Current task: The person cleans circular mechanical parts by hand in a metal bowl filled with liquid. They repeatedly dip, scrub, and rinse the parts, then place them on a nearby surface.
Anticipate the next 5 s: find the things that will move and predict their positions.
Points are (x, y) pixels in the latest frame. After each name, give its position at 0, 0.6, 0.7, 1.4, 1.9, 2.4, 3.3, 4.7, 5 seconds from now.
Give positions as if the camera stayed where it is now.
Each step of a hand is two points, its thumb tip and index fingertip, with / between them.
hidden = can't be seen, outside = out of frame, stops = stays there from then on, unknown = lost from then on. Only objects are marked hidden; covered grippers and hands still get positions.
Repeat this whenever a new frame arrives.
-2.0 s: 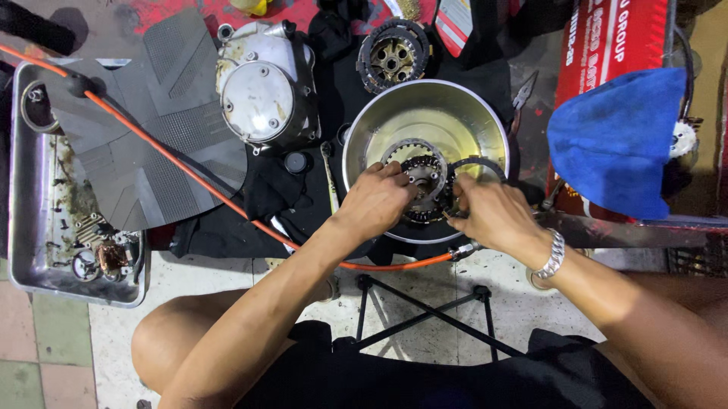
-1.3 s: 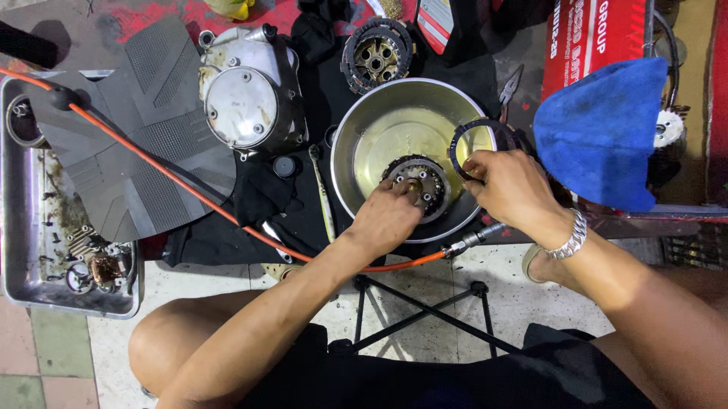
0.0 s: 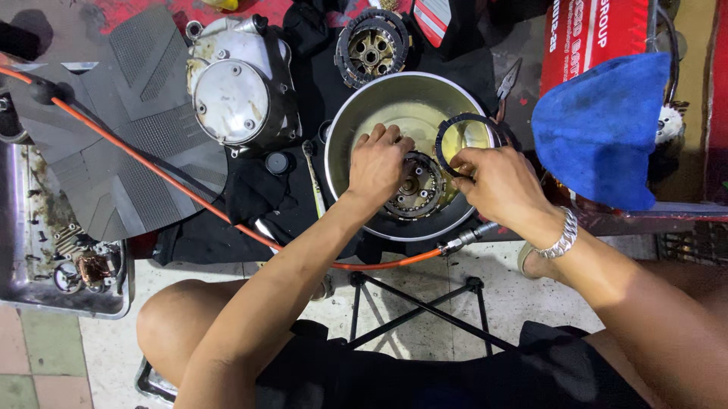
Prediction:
black clutch friction ring: (469, 148) (450, 155) (439, 163) (403, 142) (415, 131) (404, 136) (413, 161) (424, 164) (416, 159)
left hand: (409, 168)/(409, 147) (405, 160)/(402, 140) (398, 156)/(394, 148) (372, 144)/(372, 146) (386, 135)/(382, 137) (378, 146)/(373, 143) (400, 166)/(402, 150) (391, 159)/(396, 151) (388, 151)/(391, 144)
right hand: (455, 183)/(455, 163) (447, 193)/(440, 177) (442, 206)/(431, 189) (440, 189)/(449, 182) (461, 174)/(463, 150) (436, 157)/(431, 115) (424, 172)/(421, 160) (449, 132)/(442, 134) (446, 141)/(444, 138)

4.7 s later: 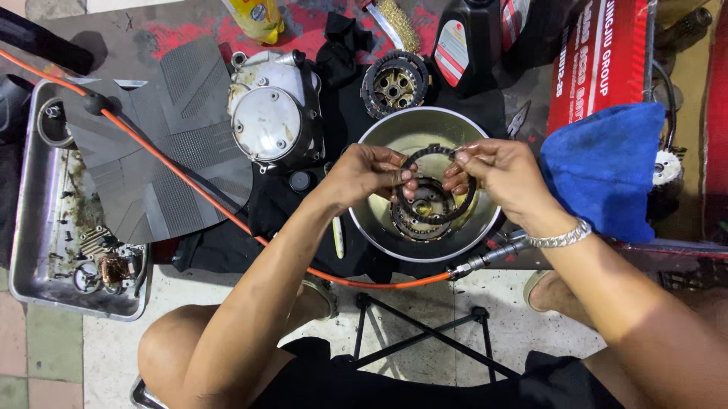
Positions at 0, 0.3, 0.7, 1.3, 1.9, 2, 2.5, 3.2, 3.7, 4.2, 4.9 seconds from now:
black clutch friction ring: (437, 184) (429, 178) (431, 197) (431, 199) (430, 201) (429, 201) stops
left hand: (407, 177)/(412, 170) (405, 169)/(407, 163) (412, 183)/(414, 182) (412, 183)/(402, 194) (402, 201)/(398, 190) (399, 201)/(393, 191) (397, 219)/(391, 206) (395, 214)/(394, 200) (403, 201)/(388, 203) stops
right hand: (461, 156)/(454, 158) (458, 164)/(456, 162) (448, 174)/(439, 171) (446, 184)/(438, 179) (457, 194)/(456, 180) (457, 197)/(459, 185) (451, 206)/(453, 186) (453, 205)/(456, 190) (451, 202)/(461, 191) (451, 204)/(460, 199) (450, 207)/(461, 202)

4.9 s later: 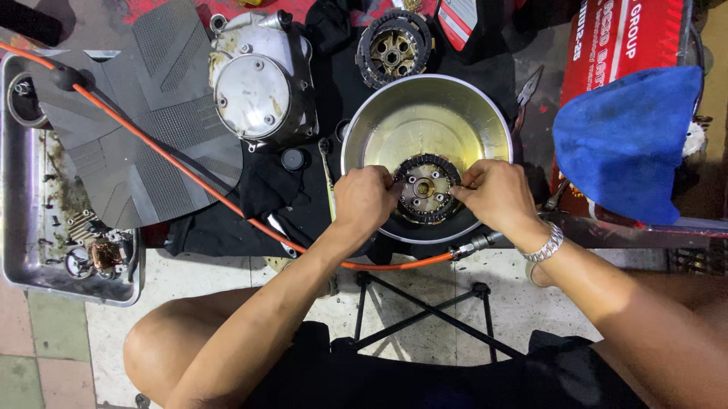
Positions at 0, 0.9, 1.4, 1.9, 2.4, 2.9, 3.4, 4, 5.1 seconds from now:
left hand: (402, 186)/(388, 186) (402, 188)/(387, 188) (401, 188)/(386, 185) (400, 185)/(388, 174) (402, 178)/(396, 170) (406, 172)/(400, 164) (402, 180)/(391, 168) (404, 184)/(391, 173) (406, 187)/(388, 181)
right hand: (454, 190)/(467, 184) (453, 185)/(465, 179) (454, 186)/(467, 178) (447, 197)/(466, 190) (445, 187)/(463, 174) (448, 186)/(464, 172) (450, 184)/(466, 179) (452, 184)/(466, 178) (450, 173)/(463, 166)

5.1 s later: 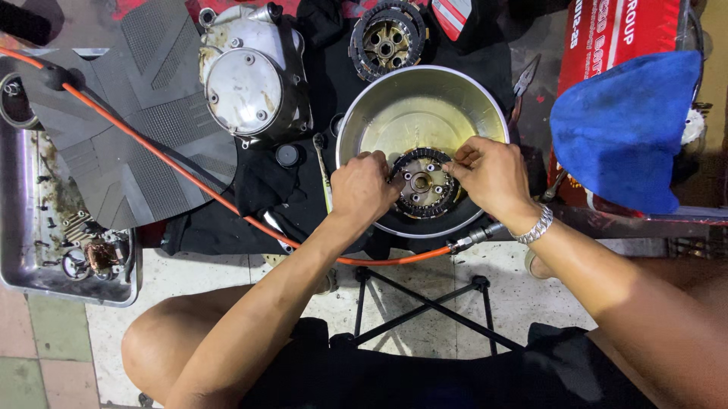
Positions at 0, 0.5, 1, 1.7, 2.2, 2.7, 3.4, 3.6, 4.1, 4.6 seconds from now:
left hand: (401, 181)/(383, 175) (396, 178)/(382, 175) (396, 176)/(387, 173) (400, 189)/(385, 168) (400, 215)/(384, 169) (393, 172)/(384, 171) (394, 183)/(386, 165) (391, 178)/(387, 164) (396, 181)/(390, 166) (393, 189)/(392, 166)
right hand: (446, 165)/(459, 158) (447, 172)/(459, 161) (448, 176)/(461, 173) (439, 198)/(462, 176) (428, 215)/(464, 170) (446, 176)/(459, 180) (455, 184)/(454, 185) (458, 189)/(454, 185) (453, 179)/(453, 182) (426, 170)/(436, 159)

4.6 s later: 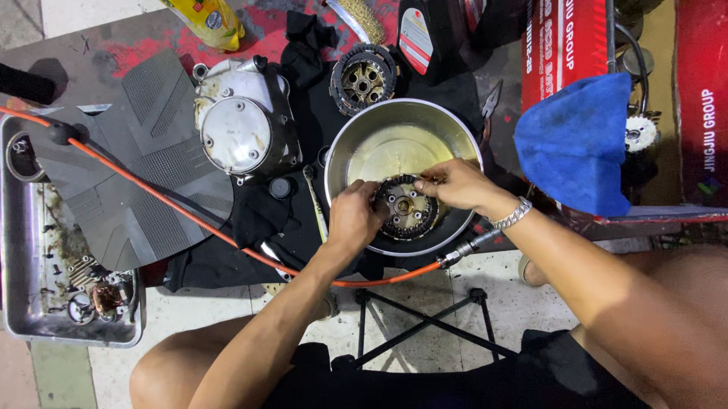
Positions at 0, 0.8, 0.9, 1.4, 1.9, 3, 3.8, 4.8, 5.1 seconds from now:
bunch of black friction rings: (364, 80) (364, 80) (364, 80) (364, 80) (364, 80) (370, 75) (337, 35) (368, 163) (368, 163)
left hand: (384, 207)/(381, 186) (400, 205)/(397, 178) (400, 204)/(397, 178) (398, 203)/(389, 179) (404, 194)/(393, 176) (340, 94)/(336, 95) (314, 60)/(309, 73) (345, 94)/(331, 102) (343, 70)/(334, 77)
right hand: (414, 187)/(422, 177) (415, 207)/(417, 181) (416, 205)/(417, 180) (421, 194)/(433, 170) (427, 182)/(433, 162) (425, 184)/(425, 161) (426, 185)/(426, 163) (425, 186)/(425, 163) (429, 179)/(431, 156)

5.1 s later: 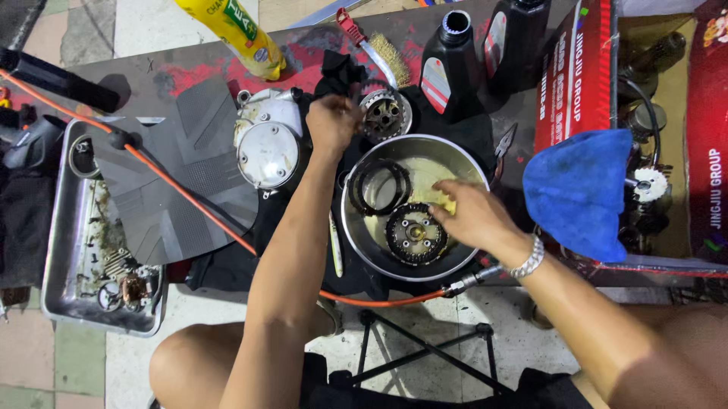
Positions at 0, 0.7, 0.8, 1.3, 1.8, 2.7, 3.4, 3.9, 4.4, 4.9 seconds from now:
toothed steel clutch plate: (381, 110) (447, 187) (445, 182) (418, 189) (422, 199) (413, 170) (411, 188) (402, 204) (416, 190) (405, 202)
left hand: (365, 106)/(356, 111) (424, 178)/(421, 169) (425, 175)/(419, 163) (404, 207)/(402, 201) (402, 195)/(405, 181) (390, 180)/(394, 175) (381, 189)/(387, 180) (382, 206)/(392, 197) (388, 189)/(392, 182) (381, 209)/(390, 205)
right hand: (433, 210)/(437, 189) (476, 192)/(484, 174) (480, 192)/(486, 176) (442, 190)/(440, 190) (446, 190)/(447, 178) (434, 192)/(432, 184) (436, 192)/(435, 191) (424, 208)/(419, 198) (447, 178)/(441, 173) (432, 207)/(415, 188)

